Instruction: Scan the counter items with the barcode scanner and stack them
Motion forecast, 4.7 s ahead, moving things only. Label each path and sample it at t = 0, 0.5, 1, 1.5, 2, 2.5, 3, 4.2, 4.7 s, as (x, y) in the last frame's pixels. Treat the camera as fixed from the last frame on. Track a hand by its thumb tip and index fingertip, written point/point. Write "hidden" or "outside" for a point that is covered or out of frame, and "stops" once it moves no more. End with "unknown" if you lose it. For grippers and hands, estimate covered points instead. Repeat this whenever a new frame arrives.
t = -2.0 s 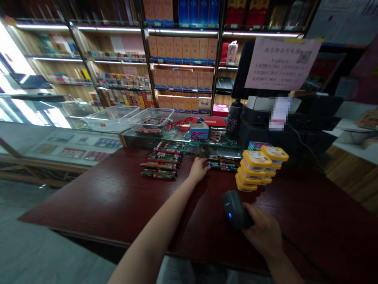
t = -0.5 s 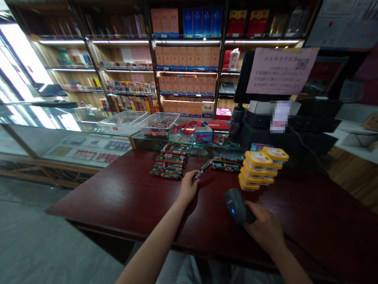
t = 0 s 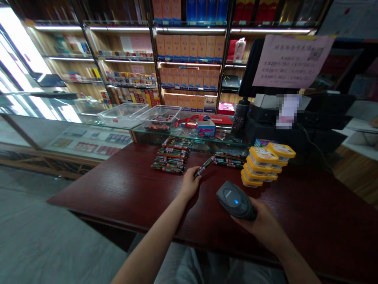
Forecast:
dark wrapped sausage stick: (204, 166) (204, 167) (220, 168) (226, 163) (228, 166) stops
dark wrapped sausage stick: (167, 170) (167, 170) (167, 170) (167, 170) (167, 170) (166, 171) (172, 173) (203, 169) (209, 172)
left hand: (200, 177)/(201, 168) (199, 176)/(200, 169) (208, 173)/(212, 169) (215, 166)/(214, 160) (208, 166)/(210, 162) (156, 171)/(162, 166) (161, 177)/(166, 175) (195, 177)/(197, 172) (199, 176)/(203, 172)
right hand: (232, 214)/(231, 203) (239, 212)/(237, 203) (247, 208)/(242, 199) (247, 207)/(243, 198) (249, 208)/(244, 198) (247, 209)/(245, 200) (247, 211)/(243, 201) (237, 209)/(237, 201) (248, 208)/(243, 199)

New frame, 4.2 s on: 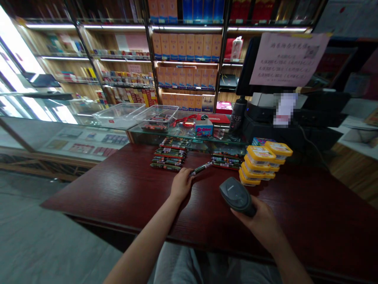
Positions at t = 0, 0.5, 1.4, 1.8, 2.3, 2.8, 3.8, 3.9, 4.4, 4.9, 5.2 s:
gray handheld barcode scanner: (237, 196) (236, 200) (238, 199) (238, 200) (238, 202) (238, 202) (225, 200) (224, 201) (230, 200) (232, 204) (232, 203)
dark wrapped sausage stick: (201, 169) (206, 172) (225, 169) stops
dark wrapped sausage stick: (165, 167) (165, 167) (165, 167) (165, 167) (167, 169) (186, 163) (195, 167) (195, 167) (196, 166) (212, 160) (223, 152)
left hand: (193, 177)/(195, 172) (197, 176)/(201, 172) (213, 170)/(215, 166) (205, 170)/(207, 166) (155, 169)/(161, 164) (175, 173)/(178, 168) (187, 176)/(190, 171) (188, 176)/(190, 171) (188, 175)/(190, 170) (202, 165)/(203, 162) (215, 155)/(216, 152)
right hand: (235, 208)/(235, 201) (246, 208)/(242, 199) (248, 208)/(243, 198) (249, 208)/(244, 199) (248, 209)/(244, 200) (247, 210)/(243, 200) (220, 215)/(221, 206) (220, 215)/(220, 206) (241, 210)/(236, 200) stops

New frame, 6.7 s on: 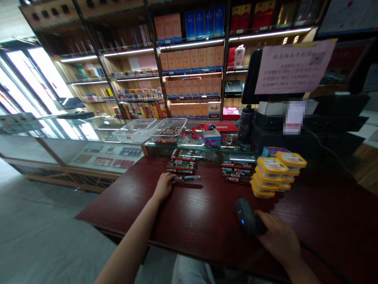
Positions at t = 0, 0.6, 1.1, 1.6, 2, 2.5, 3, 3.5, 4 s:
gray handheld barcode scanner: (248, 217) (238, 207) (237, 199) (237, 206) (242, 214) stops
dark wrapped sausage stick: (187, 178) (208, 172) (211, 176) (209, 174) (218, 168) (235, 165) (237, 167) (237, 167) hidden
dark wrapped sausage stick: hidden (181, 170) (181, 170) (181, 170) (181, 170) (181, 170) (182, 171) (182, 171) (209, 175)
left hand: (175, 181)/(179, 177) (201, 180)/(202, 180) (202, 180)/(204, 181) (200, 179)/(202, 178) (208, 173)/(210, 171) (226, 168)/(229, 164) (190, 169)/(194, 165) (174, 170)/(176, 168) (204, 181)/(203, 178)
right hand: (260, 224)/(253, 214) (238, 220)/(237, 212) (233, 210)/(234, 203) (244, 217)/(241, 209) (255, 221)/(248, 211) (256, 219)/(249, 210) stops

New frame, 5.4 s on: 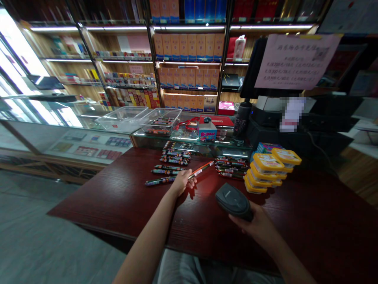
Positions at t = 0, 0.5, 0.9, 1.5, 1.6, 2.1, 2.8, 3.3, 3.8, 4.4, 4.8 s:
dark wrapped sausage stick: (201, 170) (203, 166) (218, 164) (232, 161) (232, 161) (232, 162) hidden hidden hidden hidden hidden
dark wrapped sausage stick: (161, 181) (165, 184) (165, 184) (165, 184) (165, 184) (163, 190) (201, 168) (205, 169) (205, 169) (211, 169) (231, 160)
left hand: (193, 169)/(195, 179) (193, 169)/(194, 178) (209, 170)/(211, 167) (225, 170)/(227, 163) (223, 171)/(225, 164) (184, 187)/(185, 172) (194, 173)/(193, 178) (198, 172)/(200, 178) (198, 172)/(199, 180) (203, 176)/(204, 173) (224, 170)/(228, 166)
right hand: (229, 215)/(229, 207) (242, 214)/(240, 207) (245, 214)/(241, 205) (247, 212)/(242, 204) (247, 213)/(242, 204) (247, 215)/(244, 206) (249, 215)/(244, 206) (237, 213)/(236, 205) (231, 211)/(231, 201) (248, 214)/(243, 206) (248, 214)/(243, 206)

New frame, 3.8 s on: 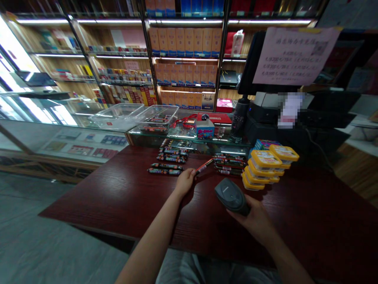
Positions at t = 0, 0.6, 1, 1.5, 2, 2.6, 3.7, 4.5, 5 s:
gray handheld barcode scanner: (232, 196) (235, 203) (235, 203) (236, 203) (236, 204) (237, 204) (235, 201) (228, 197) (231, 199)
dark wrapped sausage stick: (203, 167) (209, 167) (229, 158) (230, 158) hidden hidden hidden hidden hidden
dark wrapped sausage stick: (164, 171) (164, 171) (164, 171) (164, 171) (164, 171) (170, 173) (199, 167) stops
left hand: (195, 170)/(197, 178) (200, 174)/(202, 171) (222, 168)/(226, 164) (216, 172)/(216, 166) (191, 168)/(193, 167) (159, 175)/(162, 171) (191, 174)/(191, 168) stops
right hand: (229, 208)/(229, 199) (245, 212)/(240, 203) (245, 211)/(241, 203) (247, 211)/(241, 203) (247, 211)/(242, 203) (247, 211)/(243, 203) (241, 211)/(238, 202) (223, 211)/(223, 202) (234, 211)/(232, 201)

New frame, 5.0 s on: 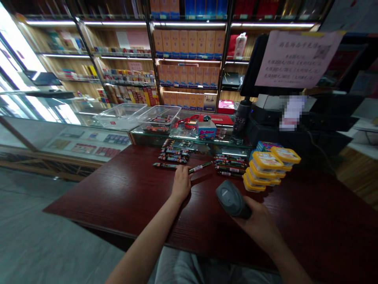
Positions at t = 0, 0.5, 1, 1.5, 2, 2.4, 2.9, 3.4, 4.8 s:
dark wrapped sausage stick: (200, 167) (213, 157) (229, 153) (229, 158) hidden hidden hidden hidden hidden
dark wrapped sausage stick: (168, 166) (168, 166) (168, 166) (168, 166) (169, 167) (177, 164) (195, 162) (200, 165) (230, 152)
left hand: (191, 174)/(193, 170) (207, 160)/(208, 157) (220, 153)/(222, 147) (211, 157)/(213, 150) (166, 165)/(172, 161) (169, 168)/(172, 165) (192, 173)/(191, 167) (193, 172)/(194, 169) (220, 155)/(222, 151)
right hand: (234, 212)/(233, 202) (244, 211)/(240, 202) (246, 210)/(240, 200) (246, 210)/(240, 201) (246, 212)/(242, 203) (246, 213)/(241, 204) (241, 208)/(240, 199) (225, 210)/(224, 200) (242, 207)/(237, 198)

